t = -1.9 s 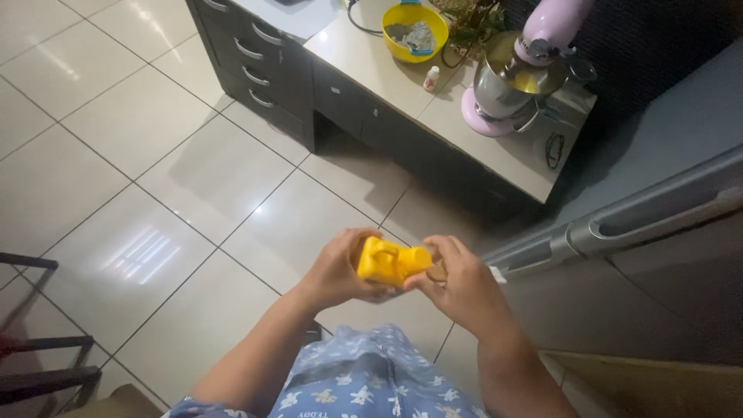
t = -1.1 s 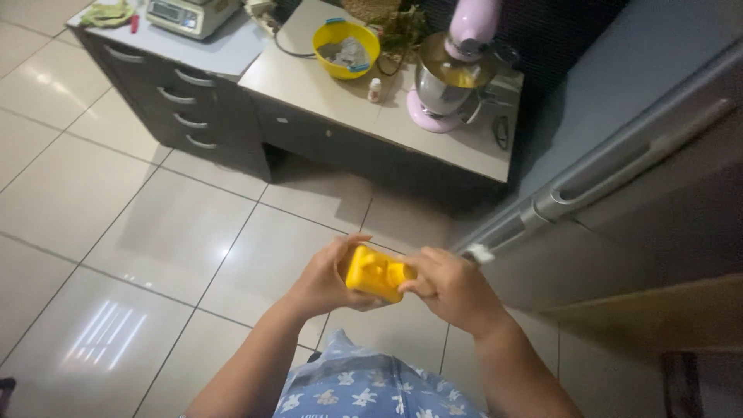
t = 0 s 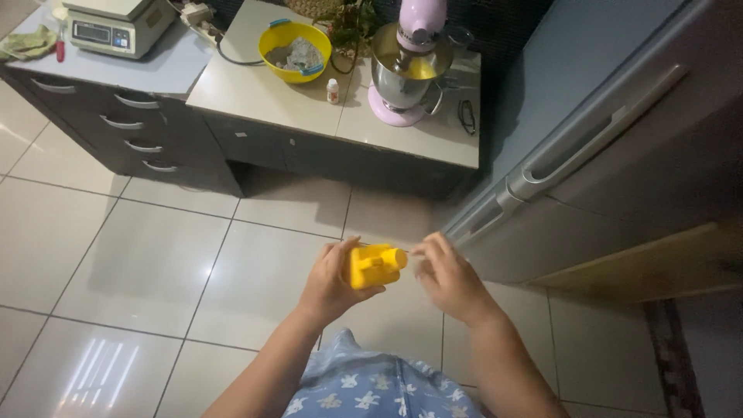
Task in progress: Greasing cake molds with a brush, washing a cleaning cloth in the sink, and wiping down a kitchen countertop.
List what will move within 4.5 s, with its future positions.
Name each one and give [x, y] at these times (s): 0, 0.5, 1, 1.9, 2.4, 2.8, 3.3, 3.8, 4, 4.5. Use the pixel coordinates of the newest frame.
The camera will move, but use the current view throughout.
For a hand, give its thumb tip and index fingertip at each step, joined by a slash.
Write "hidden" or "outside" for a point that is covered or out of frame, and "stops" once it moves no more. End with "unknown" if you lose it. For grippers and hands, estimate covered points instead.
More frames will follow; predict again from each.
yellow plastic jug: [375, 266] [386, 269] [405, 278] [364, 257] [378, 242] [465, 133] [492, 62] [473, 53] stops
wooden-handled pastry brush: [427, 260] [481, 211] [470, 238] [353, 274] [367, 251] [456, 136] [487, 54] [473, 47] [471, 41] [471, 41]
left hand: [379, 289]/[357, 237] [389, 296]/[375, 238] [400, 301]/[396, 248] [368, 287]/[334, 225] [365, 270]/[358, 211] [398, 163]/[399, 123] [409, 121]/[411, 100] [370, 107]/[369, 93] [364, 83]/[363, 68] [396, 8]/[394, 21]
right hand: [417, 268]/[415, 254] [499, 242]/[492, 239] [444, 254]/[440, 245] [377, 297]/[381, 243] [386, 269]/[392, 226] [468, 160]/[483, 131] [480, 75]/[499, 63] [477, 60]/[480, 59] [480, 56]/[497, 49] [414, 6]/outside

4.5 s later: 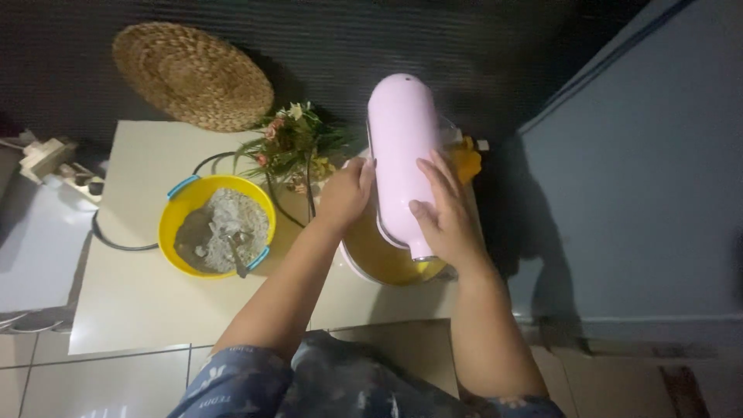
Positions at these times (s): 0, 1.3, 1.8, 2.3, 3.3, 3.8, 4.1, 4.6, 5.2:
left hand: [370, 163]/[365, 165] [359, 159]/[364, 174] [353, 189]/[337, 176] [304, 358]/[247, 342] outside outside outside outside outside
right hand: [413, 203]/[421, 161] [406, 202]/[420, 161] [405, 202]/[423, 159] [351, 353]/[329, 314] outside outside outside outside outside

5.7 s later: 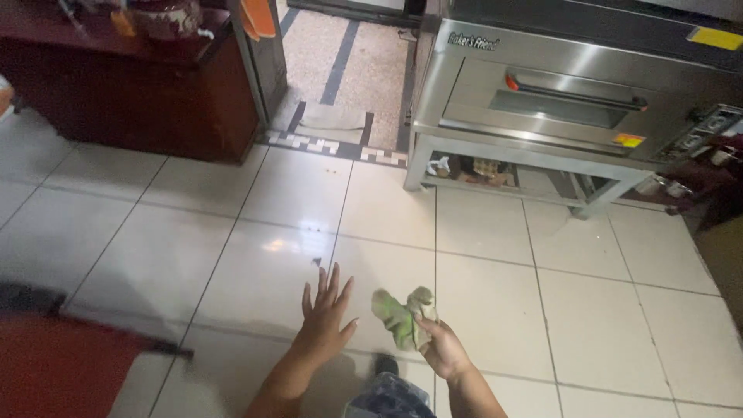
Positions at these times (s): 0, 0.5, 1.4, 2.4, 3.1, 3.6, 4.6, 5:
green cleaning cloth: [405, 317] [366, 147] [352, 47] [374, 5] outside outside outside outside
left hand: [357, 323]/[350, 276] [304, 183]/[286, 155] [307, 44]/[304, 31] outside outside outside outside outside
right hand: [422, 314]/[409, 308] [378, 155]/[371, 162] [363, 46]/[365, 50] [378, 15]/[377, 21] outside outside outside outside

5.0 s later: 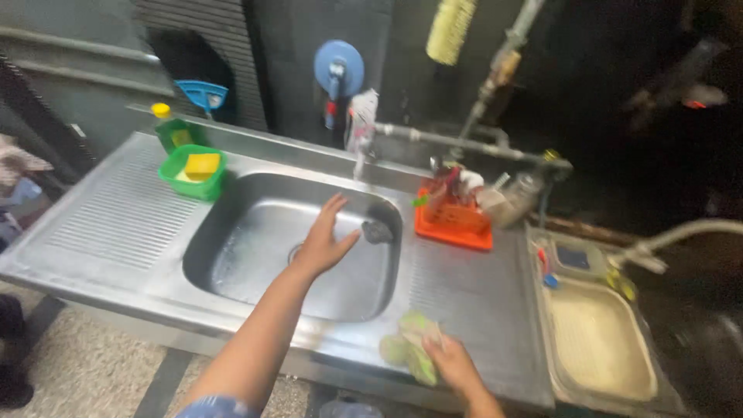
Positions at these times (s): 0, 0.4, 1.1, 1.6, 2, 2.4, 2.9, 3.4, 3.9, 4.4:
green cleaning cloth: [411, 347] [366, 262] [339, 222] [347, 250] [360, 245] [352, 233] [354, 224] [357, 243] [346, 235] [346, 233]
left hand: [357, 234]/[343, 201] [394, 167]/[356, 134] [332, 211]/[324, 194] [351, 220]/[360, 228] [354, 222]/[355, 233] [355, 226]/[365, 234] [357, 217]/[364, 223] [350, 223]/[360, 228] [338, 230]/[340, 226] [345, 218]/[342, 213]
right hand: [424, 341]/[418, 339] [374, 250]/[368, 250] [345, 206]/[351, 205] [349, 228]/[347, 231] [371, 240]/[367, 239] [361, 222]/[356, 230] [332, 231]/[333, 242] [338, 227]/[341, 236] [360, 223]/[363, 230] [354, 206]/[351, 212]

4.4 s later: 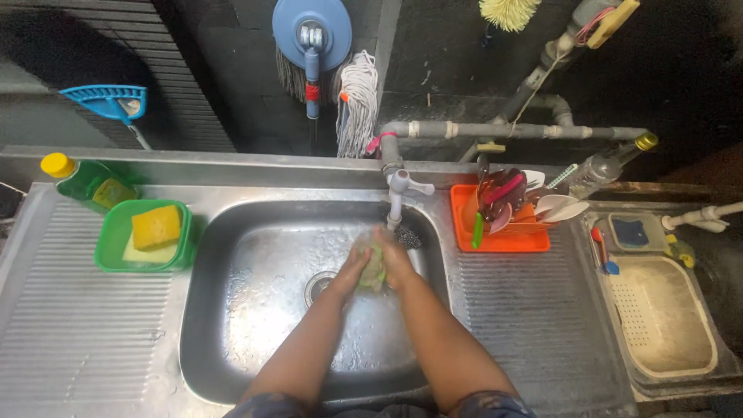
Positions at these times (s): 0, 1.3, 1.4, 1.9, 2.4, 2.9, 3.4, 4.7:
green cleaning cloth: [373, 264] [377, 269] [350, 254] [366, 243] [373, 247] [370, 266] [362, 265] [392, 262]
left hand: [369, 248]/[358, 233] [382, 249]/[389, 249] [377, 243]/[385, 246] [373, 241]/[370, 231] [392, 267]/[373, 233] [365, 243]/[375, 244] [350, 230]/[346, 236] [383, 240]/[389, 233]
right hand: [377, 230]/[371, 234] [347, 267]/[349, 264] [350, 265]/[352, 263] [372, 259]/[374, 248] [384, 246]/[384, 230] [370, 267]/[376, 254] [386, 279]/[383, 259] [365, 262]/[367, 266]

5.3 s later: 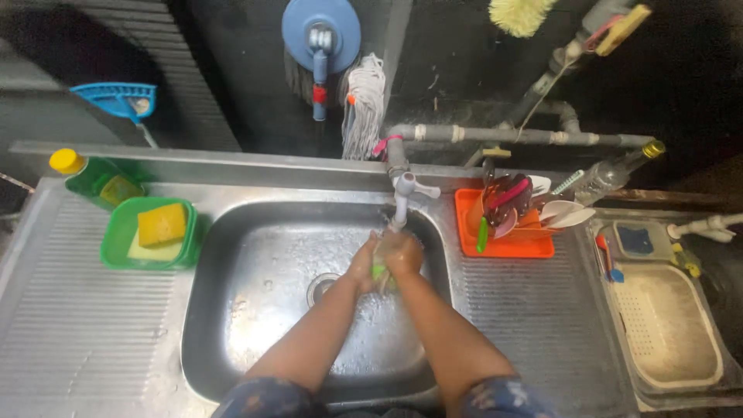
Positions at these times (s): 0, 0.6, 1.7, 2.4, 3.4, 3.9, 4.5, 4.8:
green cleaning cloth: [383, 267] [365, 273] [364, 260] [390, 255] [376, 253] [361, 250] [364, 235] [366, 238]
left hand: [371, 231]/[393, 238] [383, 247]/[369, 231] [360, 240]/[377, 243] [390, 241]/[391, 239] [361, 249]/[364, 244] [358, 236]/[373, 236] [390, 237]/[397, 236] [375, 230]/[386, 229]
right hand: [379, 231]/[388, 236] [394, 250]/[390, 250] [375, 250]/[371, 254] [358, 251]/[360, 255] [407, 245]/[406, 244] [388, 245]/[381, 246] [389, 233]/[391, 226] [389, 233]/[396, 222]

